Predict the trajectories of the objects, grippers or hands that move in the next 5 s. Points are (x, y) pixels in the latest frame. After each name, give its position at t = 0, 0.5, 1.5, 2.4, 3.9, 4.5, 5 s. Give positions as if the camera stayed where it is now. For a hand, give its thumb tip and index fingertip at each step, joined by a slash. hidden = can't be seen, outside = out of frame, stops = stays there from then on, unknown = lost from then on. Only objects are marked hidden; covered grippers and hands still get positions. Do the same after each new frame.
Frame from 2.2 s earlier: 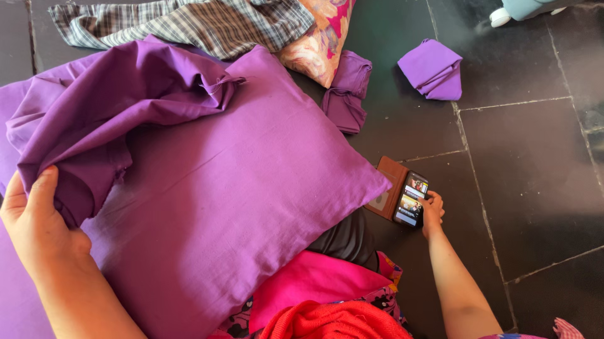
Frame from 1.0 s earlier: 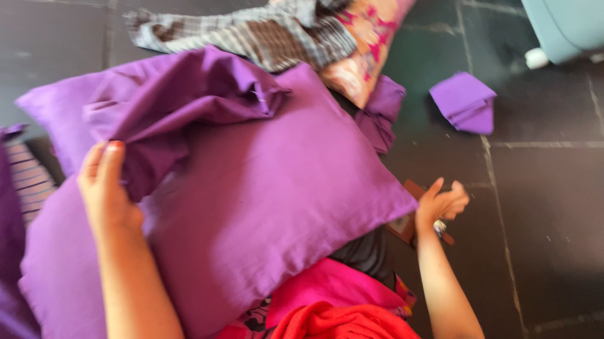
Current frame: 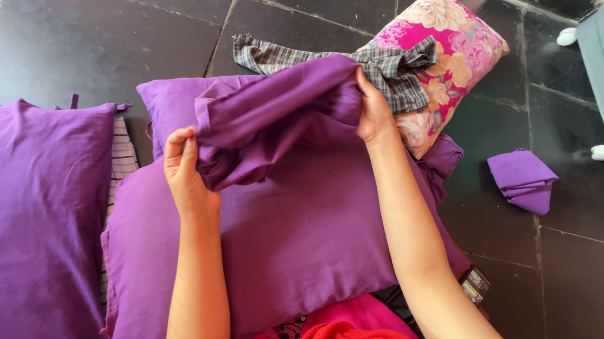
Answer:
loose purple pillowcase: (278, 115) (288, 123) (288, 136) (275, 137) (269, 125) (285, 119) (278, 134)
left hand: (191, 139)/(188, 132) (249, 162)/(247, 154) (211, 161)/(217, 146) (184, 141)/(157, 130) (245, 159)/(182, 113) (177, 158)/(161, 135) (195, 138)/(176, 126)
right hand: (359, 69)/(337, 69) (386, 67)/(380, 47) (376, 80)/(363, 77) (354, 90)/(357, 87) (335, 108)/(329, 98) (403, 77)/(396, 46) (360, 96)/(363, 86)

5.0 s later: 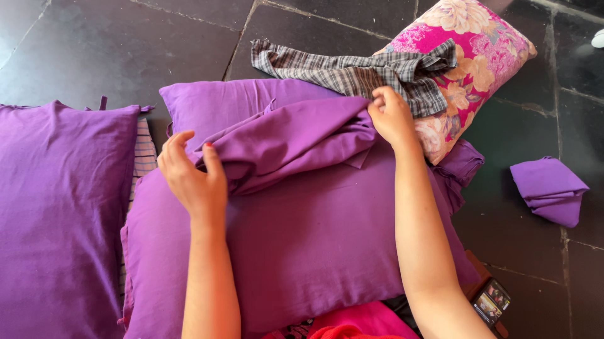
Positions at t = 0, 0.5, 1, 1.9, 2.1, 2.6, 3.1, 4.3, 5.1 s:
loose purple pillowcase: (288, 141) (288, 146) (281, 153) (295, 141) (272, 117) (286, 142) (282, 128) (280, 156) (283, 146)
left hand: (207, 145)/(190, 133) (259, 161)/(248, 147) (193, 146)/(201, 152) (183, 164)/(179, 126) (192, 157)/(160, 116) (235, 170)/(237, 153) (200, 169)/(161, 123) (206, 151)/(172, 143) (259, 166)/(240, 133)
right hand: (371, 105)/(374, 94) (333, 122)/(321, 114) (331, 152)/(331, 137) (413, 73)/(395, 49) (392, 69)/(363, 50) (383, 86)/(390, 112) (397, 84)/(386, 75) (315, 150)/(313, 122) (309, 141)/(307, 128)

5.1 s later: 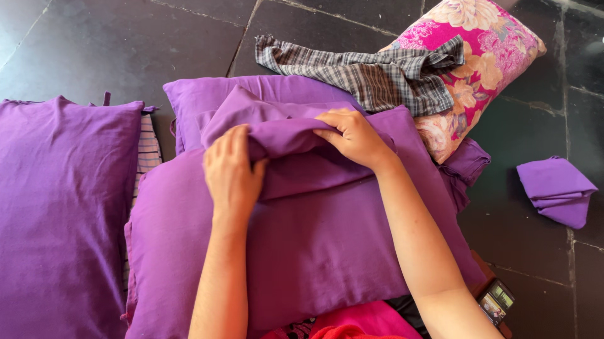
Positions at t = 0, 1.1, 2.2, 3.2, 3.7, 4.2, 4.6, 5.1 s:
loose purple pillowcase: (288, 141) (276, 142) (284, 135) (285, 138) (292, 146) (285, 132) (283, 124) (277, 127)
left hand: (263, 162)/(245, 128) (188, 149)/(191, 139) (235, 152)/(231, 127) (195, 144)/(197, 142) (260, 174)/(227, 149) (210, 170)/(208, 143) (222, 172)/(210, 144) (232, 176)/(214, 158)
right hand: (314, 136)/(311, 123) (347, 178)/(317, 128) (338, 113)/(332, 87) (378, 95)/(366, 83) (345, 164)/(343, 133) (357, 141)/(334, 115) (372, 104)/(363, 82) (374, 142)/(351, 125)

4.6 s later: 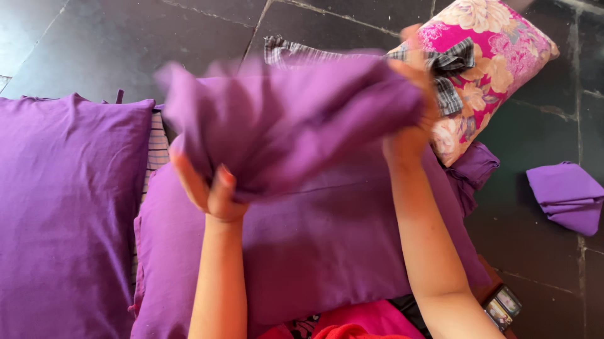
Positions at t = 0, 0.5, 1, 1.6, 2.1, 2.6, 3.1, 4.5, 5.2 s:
loose purple pillowcase: (288, 122) (281, 125) (271, 128) (235, 162) (218, 166) (351, 181) (338, 178) (260, 120) (255, 117)
purple pillow: (310, 235) (310, 235) (310, 235) (308, 233) (307, 238) (395, 289) (395, 269) (395, 269) (383, 259)
left hand: (227, 169)/(216, 141) (236, 174)/(219, 156) (188, 136)/(177, 139) (148, 193)/(140, 199) (140, 210)/(152, 201) (268, 194)/(272, 181) (265, 224)/(267, 183) (214, 152)/(205, 148) (234, 150)/(220, 144)
right hand: (377, 104)/(368, 82) (379, 142)/(355, 125) (347, 117)/(340, 92) (338, 151)/(343, 124) (404, 159)/(432, 139) (544, 301)/(563, 280) (400, 177)/(392, 163) (345, 138)/(341, 138) (303, 161)/(309, 159)

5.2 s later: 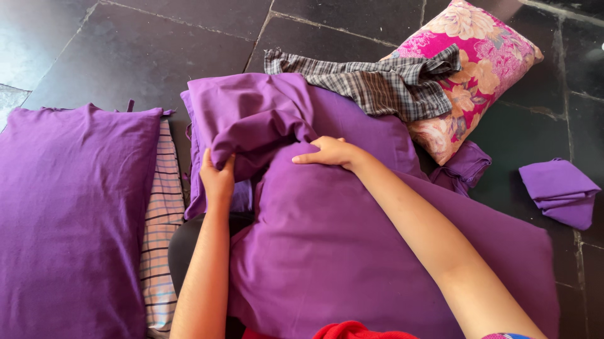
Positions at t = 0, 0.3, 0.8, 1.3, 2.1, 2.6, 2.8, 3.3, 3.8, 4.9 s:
loose purple pillowcase: (253, 121) (258, 125) (274, 157) (281, 150) (264, 150) (273, 155) (277, 157) (280, 146) (272, 151) (285, 155)
purple pillow: (377, 252) (375, 248) (384, 243) (396, 242) (405, 234) (411, 229) (412, 228) (409, 230) (398, 228) (397, 229)
left hand: (233, 152)/(220, 147) (237, 163)/(234, 164) (253, 238)/(248, 219) (281, 235)/(278, 217) (280, 226)/(274, 219) (308, 232)/(299, 221) (306, 234)/(287, 213) (318, 205)/(303, 187) (322, 121)/(307, 119) (405, 197)/(416, 179)
right hand: (299, 160)/(305, 159) (315, 151)/(324, 129) (357, 128)/(353, 115) (377, 137)/(393, 124) (299, 229)/(288, 213) (277, 200)/(277, 194) (289, 215)/(289, 206) (383, 127)/(393, 122) (355, 147)/(370, 127) (372, 131)/(366, 122)

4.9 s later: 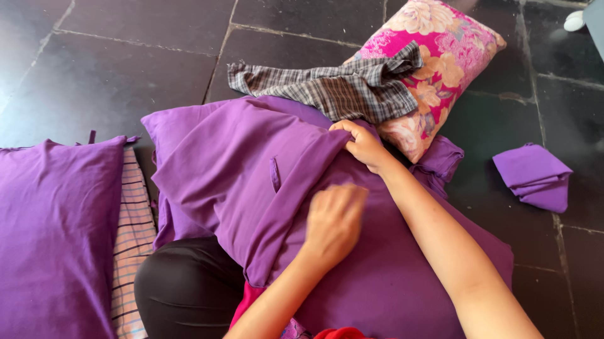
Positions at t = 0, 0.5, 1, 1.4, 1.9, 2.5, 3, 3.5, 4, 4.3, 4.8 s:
loose purple pillowcase: (250, 174) (260, 171) (310, 169) (301, 190) (299, 189) (256, 126) (130, 138) (179, 170) (173, 166) (175, 173) (182, 181)
purple pillow: (368, 240) (365, 239) (361, 234) (361, 240) (378, 240) (356, 220) (334, 204) (343, 203) (335, 219) (334, 235) (335, 233)
left hand: (364, 210)/(372, 191) (297, 211)/(297, 198) (278, 248)/(270, 223) (298, 281)/(290, 271) (296, 280)/(273, 261) (223, 163)/(221, 158) (242, 85)/(215, 69) (221, 175)/(208, 159) (199, 193)/(193, 193) (222, 217)/(210, 210) (204, 240)/(199, 232)
right hand: (336, 142)/(329, 133) (364, 139)/(352, 134) (411, 154)/(408, 143) (391, 159)/(389, 153) (427, 183)/(419, 181) (428, 177)/(415, 173) (361, 189)/(353, 172) (429, 202)/(438, 181) (427, 244)/(454, 204) (416, 258)/(444, 224) (264, 135)/(252, 134)

